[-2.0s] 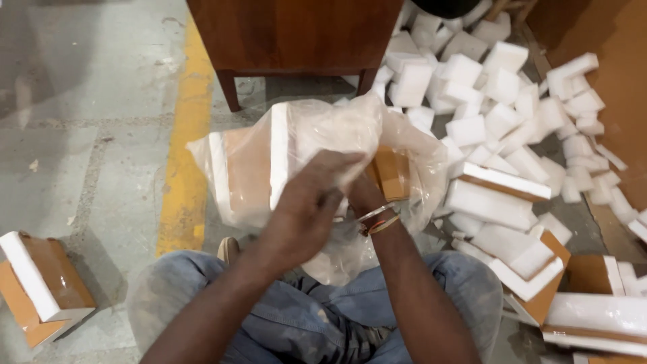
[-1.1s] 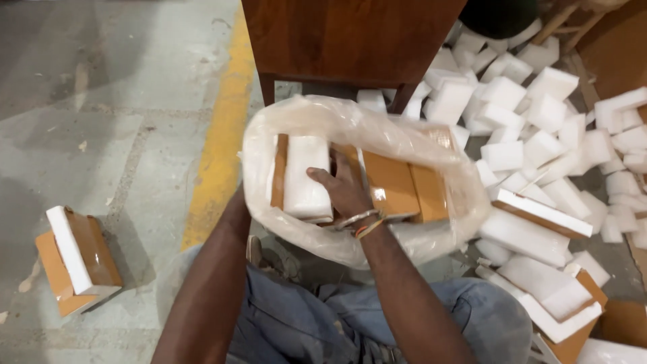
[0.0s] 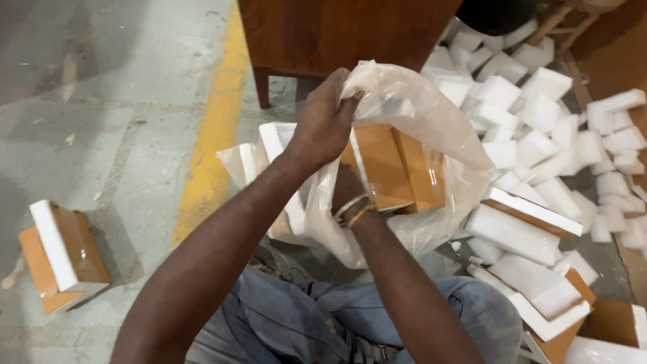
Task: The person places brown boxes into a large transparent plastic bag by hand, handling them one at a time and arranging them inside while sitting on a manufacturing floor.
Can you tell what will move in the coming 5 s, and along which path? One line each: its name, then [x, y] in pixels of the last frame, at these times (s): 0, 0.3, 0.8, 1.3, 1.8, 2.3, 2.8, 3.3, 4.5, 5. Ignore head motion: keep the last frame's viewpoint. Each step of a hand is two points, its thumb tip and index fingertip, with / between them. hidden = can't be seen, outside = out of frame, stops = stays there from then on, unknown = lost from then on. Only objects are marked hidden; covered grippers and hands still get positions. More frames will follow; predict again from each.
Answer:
large transparent plastic bag: [369, 172] [370, 169] [364, 189] [352, 178] [358, 176] [335, 184] [342, 175] [353, 179] [352, 230] [403, 253]
brown cardboard and foam corner box: [303, 182] [300, 174] [311, 176] [288, 160] [296, 152] [285, 170] [315, 217] stops
brown cardboard and foam corner box: [533, 291] [533, 291] [533, 291] [533, 291] [533, 291] [533, 291] [533, 291] [533, 291] [533, 291] [560, 308]
left hand: [360, 92]/[358, 84] [351, 92]/[343, 78] [283, 235]/[275, 225] [308, 244]/[303, 214] [282, 231]/[280, 210] [279, 176]/[208, 126] [283, 107]/[256, 97] [276, 108]/[250, 108] [251, 158]/[257, 164] [321, 207]/[286, 150]
right hand: [316, 183]/[322, 159] [299, 176]/[324, 138] [298, 215]/[301, 157] [275, 188]/[279, 138] [276, 187]/[289, 144] [274, 203]/[299, 135] [322, 208]/[336, 159] [473, 215]/[479, 202] [612, 234]/[615, 217] [560, 311]/[623, 330]

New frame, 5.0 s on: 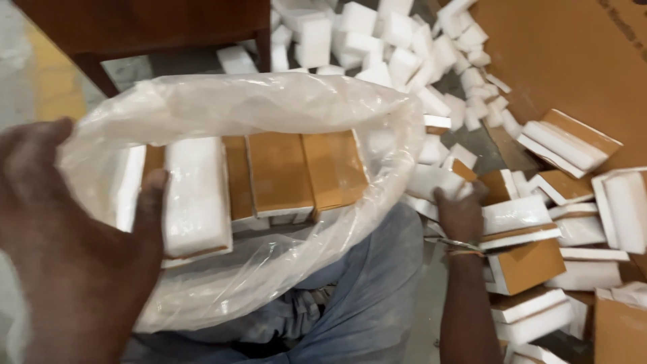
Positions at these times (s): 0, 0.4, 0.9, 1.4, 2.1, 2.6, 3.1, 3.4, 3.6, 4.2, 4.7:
large transparent plastic bag: [248, 197] [207, 200] [207, 200] [207, 200] [239, 190] [213, 177] [224, 168] [213, 150] [216, 149] [222, 164] [216, 216]
brown cardboard and foam corner box: [182, 200] [182, 200] [147, 200] [156, 188] [116, 214] stops
brown cardboard and foam corner box: [437, 187] [379, 198] [259, 221] [271, 207] [254, 184] [243, 167] [237, 162] [230, 140] [227, 139] [260, 123] [221, 165]
left hand: [151, 189]/[56, 140] [199, 205]/[155, 153] [203, 236]/[176, 177] [222, 221]/[207, 167] [245, 99]/[248, 71] [248, 101]/[234, 48] [212, 232]/[186, 221] [203, 212]/[177, 195] [197, 229]/[167, 221] [186, 250]/[194, 249] [226, 310]/[218, 299]

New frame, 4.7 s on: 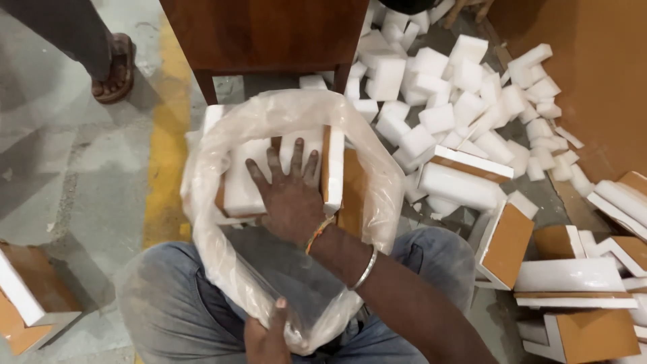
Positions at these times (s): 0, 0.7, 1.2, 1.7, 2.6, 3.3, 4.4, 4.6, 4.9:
large transparent plastic bag: [293, 212] [288, 209] [283, 205] [283, 205] [283, 205] [280, 189] [288, 182] [288, 182] [308, 180]
brown cardboard and foam corner box: [306, 170] [312, 186] [312, 186] [312, 181] [287, 186] [280, 185] [272, 177] stops
brown cardboard and foam corner box: [502, 243] [502, 243] [503, 233] [500, 256] [352, 230] [353, 199] [342, 179] stops
right hand: [259, 222]/[253, 160] [451, 217]/[470, 201] [486, 261]/[523, 261] [519, 353]/[511, 339] [352, 177]/[335, 169] [380, 208]/[389, 195] [341, 232]/[365, 186] [343, 227]/[364, 187] [417, 208]/[422, 192]

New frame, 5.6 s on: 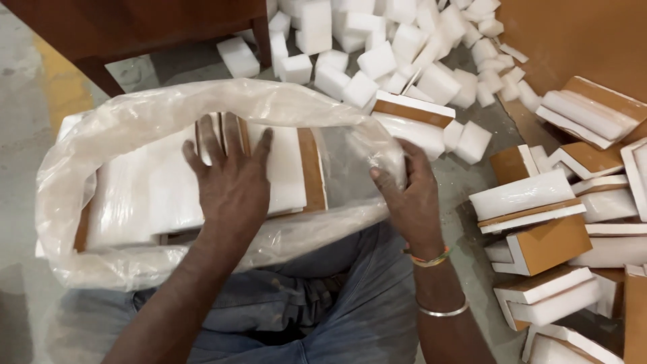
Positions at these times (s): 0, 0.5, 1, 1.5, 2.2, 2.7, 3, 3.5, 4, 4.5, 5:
large transparent plastic bag: [217, 182] [202, 180] [202, 180] [202, 180] [202, 180] [202, 180] [202, 180] [202, 180] [190, 171] [192, 175] [185, 173]
brown cardboard and foam corner box: [275, 170] [267, 174] [260, 172] [263, 175] [256, 177] [237, 173] stops
brown cardboard and foam corner box: [409, 121] [409, 121] [400, 118] [537, 184] [359, 185] [331, 177] [325, 161] [345, 168] [340, 173] [324, 172] [330, 191]
left hand: [248, 173]/[270, 134] [253, 172]/[284, 145] [254, 173]/[283, 141] [258, 173]/[286, 142] [261, 174]/[286, 137] [341, 209]/[327, 142] [354, 239]/[323, 150] [346, 231]/[326, 164] [288, 100]/[297, 83] [328, 92]/[330, 67] [330, 148]/[337, 136]
right hand: [375, 170]/[401, 139] [426, 142]/[434, 127] [413, 131]/[432, 110] [539, 200]/[526, 187] [382, 180]/[406, 138] [346, 169]/[376, 125] [370, 156]/[370, 128] [384, 139]/[359, 135] [364, 156]/[352, 142] [312, 172]/[345, 123] [330, 146]/[327, 139]

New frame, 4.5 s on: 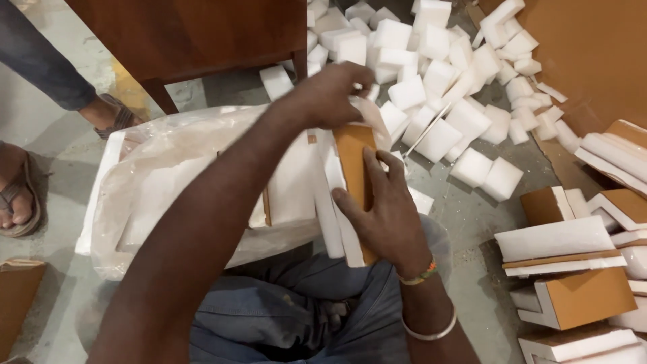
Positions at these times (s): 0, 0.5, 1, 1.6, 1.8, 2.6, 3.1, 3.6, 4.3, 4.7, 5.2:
large transparent plastic bag: [233, 184] [229, 180] [235, 174] [230, 186] [227, 183] [228, 172] [223, 174] [223, 164] [216, 164] [231, 156] [223, 148]
brown cardboard and foam corner box: [291, 187] [291, 187] [291, 187] [291, 187] [291, 187] [291, 187] [291, 187] [291, 187] [291, 187] [291, 187] [241, 167]
brown cardboard and foam corner box: [349, 192] [354, 210] [346, 181] [339, 178] [337, 172] [327, 167] [319, 186] [316, 190] [315, 193] [329, 195] [324, 197]
left hand: [360, 119]/[363, 98] [356, 171]/[363, 160] [311, 242]/[299, 209] [325, 260]/[318, 240] [360, 257]/[303, 202] [356, 211]/[317, 168] [334, 235]/[308, 186] [338, 241]/[313, 194] [333, 237]/[312, 193] [337, 268]/[328, 208] [301, 166]/[306, 146]
right hand: [338, 192]/[373, 149] [357, 169]/[355, 162] [363, 151]/[361, 143] [368, 145]/[353, 143] [373, 150]/[369, 142] [367, 172]/[361, 174] [369, 174]/[375, 157] [369, 148]/[362, 149] [354, 183]/[349, 179] [337, 197]/[360, 180] [344, 187]/[356, 170]

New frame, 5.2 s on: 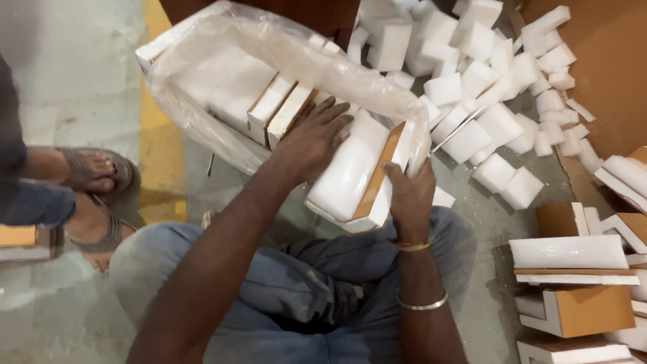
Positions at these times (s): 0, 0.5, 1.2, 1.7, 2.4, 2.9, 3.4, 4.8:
large transparent plastic bag: [283, 101] [289, 103] [287, 104] [294, 122] [295, 103] [300, 111] [308, 109] [356, 156]
brown cardboard and foam corner box: [251, 96] [251, 96] [251, 96] [251, 96] [251, 96] [251, 96] [251, 96] [309, 135]
brown cardboard and foam corner box: [303, 121] [310, 117] [320, 109] [315, 113] [306, 113] stops
brown cardboard and foam corner box: [362, 172] [373, 154] [382, 131] [381, 130] [382, 119] [376, 135] [374, 143] [435, 145]
left hand: [345, 137]/[351, 117] [329, 149]/[347, 123] [351, 177]/[372, 123] [342, 171]/[373, 123] [384, 133]/[375, 114] [382, 123]/[373, 90] [381, 130]/[375, 97] [341, 158]/[306, 173]
right hand: [387, 163]/[399, 148] [396, 149]/[429, 129] [405, 170]/[388, 158] [391, 191]/[394, 180] [416, 100]/[444, 87] [431, 105]/[428, 98] [457, 137]/[468, 120] [443, 158]/[480, 135]

